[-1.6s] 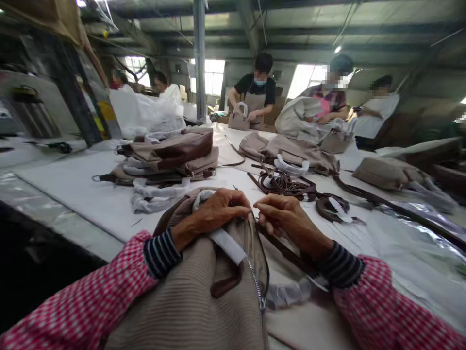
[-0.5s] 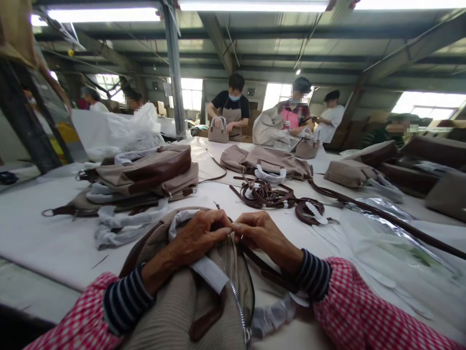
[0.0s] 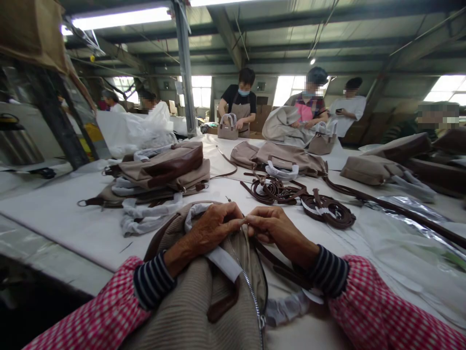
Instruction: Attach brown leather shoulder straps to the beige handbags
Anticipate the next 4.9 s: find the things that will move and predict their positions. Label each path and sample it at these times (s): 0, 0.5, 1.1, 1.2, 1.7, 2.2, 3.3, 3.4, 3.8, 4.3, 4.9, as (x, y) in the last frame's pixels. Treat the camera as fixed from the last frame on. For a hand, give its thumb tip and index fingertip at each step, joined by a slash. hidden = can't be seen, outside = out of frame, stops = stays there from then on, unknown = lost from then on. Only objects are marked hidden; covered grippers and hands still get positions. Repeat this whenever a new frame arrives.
beige ribbed handbag with wrapped handles: (204, 287) (213, 270) (206, 287) (206, 287) (207, 286) (209, 283) (210, 277) (207, 276) (215, 265) (215, 269) (210, 290)

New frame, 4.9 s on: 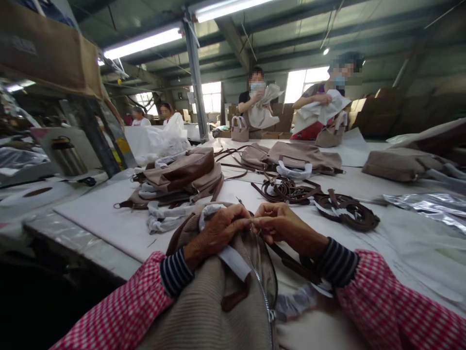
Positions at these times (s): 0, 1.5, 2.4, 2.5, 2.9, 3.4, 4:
beige ribbed handbag with wrapped handles: (222, 284) hidden (219, 301) (225, 313) (223, 305) (223, 302) (221, 281)
coiled brown leather shoulder strap: (300, 268) (325, 272) (249, 235) (257, 233) hidden hidden hidden
right hand: (251, 221)/(258, 224) (339, 302)/(328, 290) (250, 276)/(248, 267) (250, 279)/(245, 264) (225, 280)/(229, 270) (245, 269)/(242, 273) (264, 225)/(267, 227)

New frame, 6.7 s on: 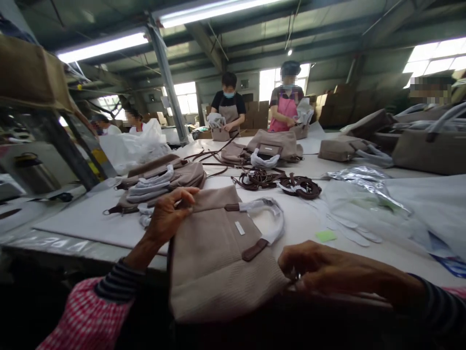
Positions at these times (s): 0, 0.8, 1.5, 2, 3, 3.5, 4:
beige ribbed handbag with wrapped handles: (222, 255) (228, 239) (232, 244) (235, 250) (236, 253) (236, 246) (240, 246)
left hand: (194, 208)/(193, 203) (225, 212)/(227, 208) (230, 205)/(229, 207) (262, 211)/(257, 212) (216, 203)/(213, 201) (217, 211)/(229, 211) (259, 193)/(258, 194)
right hand: (300, 287)/(286, 273) (270, 208)/(267, 208) (259, 229)/(249, 225) (251, 242)/(237, 229) (264, 232)/(254, 214) (249, 225)/(238, 203) (244, 222)/(230, 214)

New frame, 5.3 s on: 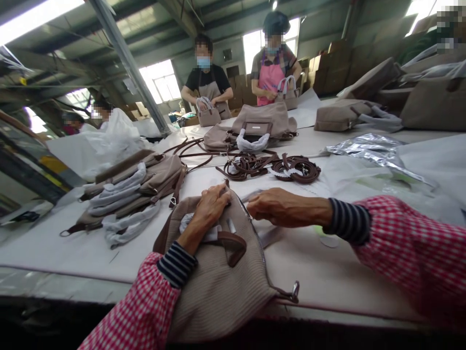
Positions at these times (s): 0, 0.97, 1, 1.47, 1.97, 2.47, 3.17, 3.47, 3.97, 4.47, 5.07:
beige ribbed handbag with wrapped handles: (217, 267) (216, 270) (217, 270) (219, 274) (205, 269) (206, 265) (203, 265) (204, 265) (204, 265) (208, 259) (210, 261)
left hand: (228, 193)/(228, 187) (238, 232)/(256, 234) (237, 232)/(255, 234) (237, 224)/(245, 233) (206, 240)/(214, 240) (209, 247)/(213, 240) (221, 210)/(218, 210) (207, 211)/(226, 203) (211, 209)/(211, 209) (209, 207)/(211, 212) (206, 208)/(214, 211)
right hand: (264, 215)/(261, 224) (261, 234)/(268, 237) (260, 231)/(266, 235) (266, 233)/(249, 236) (259, 238)/(259, 246) (230, 223)/(226, 219) (215, 215)/(215, 208) (219, 216)/(220, 212) (222, 219)/(224, 213) (219, 214)/(215, 212) (212, 212)/(210, 210)

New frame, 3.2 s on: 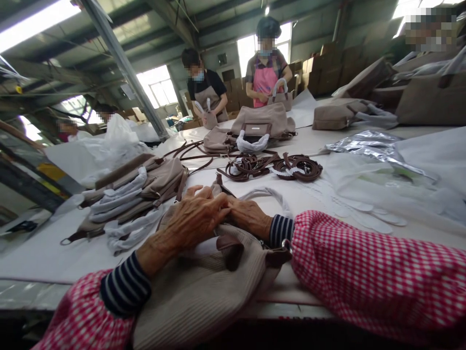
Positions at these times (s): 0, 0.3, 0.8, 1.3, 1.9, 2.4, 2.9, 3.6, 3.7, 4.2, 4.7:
beige ribbed handbag with wrapped handles: (211, 267) (212, 267) (212, 267) (216, 261) (217, 263) (220, 261) (242, 257) (244, 260) (246, 262) (249, 266) (250, 262)
left hand: (226, 210)/(223, 211) (212, 212)/(230, 203) (216, 210)/(216, 210) (213, 208)/(216, 214) (211, 209)/(219, 212) (212, 208)/(217, 212) (241, 198)/(241, 205) (253, 224)/(258, 232) (251, 223)/(260, 228) (255, 231)/(262, 238) (248, 251)/(246, 243)
right hand: (220, 216)/(219, 209) (224, 217)/(224, 213) (227, 220)/(229, 214) (224, 215)/(220, 213) (217, 213)/(215, 211) (226, 210)/(221, 211) (270, 225)/(273, 229) (267, 227)/(271, 234) (269, 228)/(273, 236) (268, 230)/(272, 239) (268, 233)/(260, 233)

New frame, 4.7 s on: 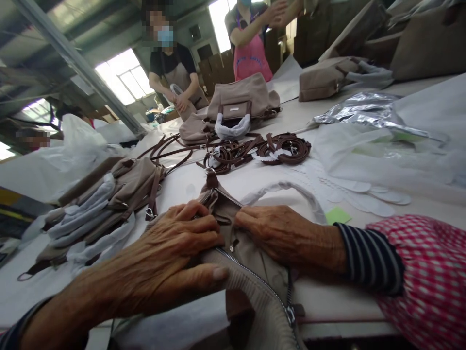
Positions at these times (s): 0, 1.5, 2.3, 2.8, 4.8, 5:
beige ribbed handbag with wrapped handles: (229, 277) (229, 253) (225, 282) (220, 289) (224, 280) (224, 279)
small light green tag: (337, 216) (337, 216) (324, 214) (276, 195) (223, 240) hidden
left hand: (222, 269)/(223, 254) (217, 238)/(226, 240) (216, 239)/(221, 243) (211, 241)/(221, 244) stops
right hand: (251, 234)/(243, 235) (427, 150)/(416, 154) (346, 210)/(344, 216) (282, 194)/(289, 203) (228, 238)/(231, 236) (220, 237)/(225, 239)

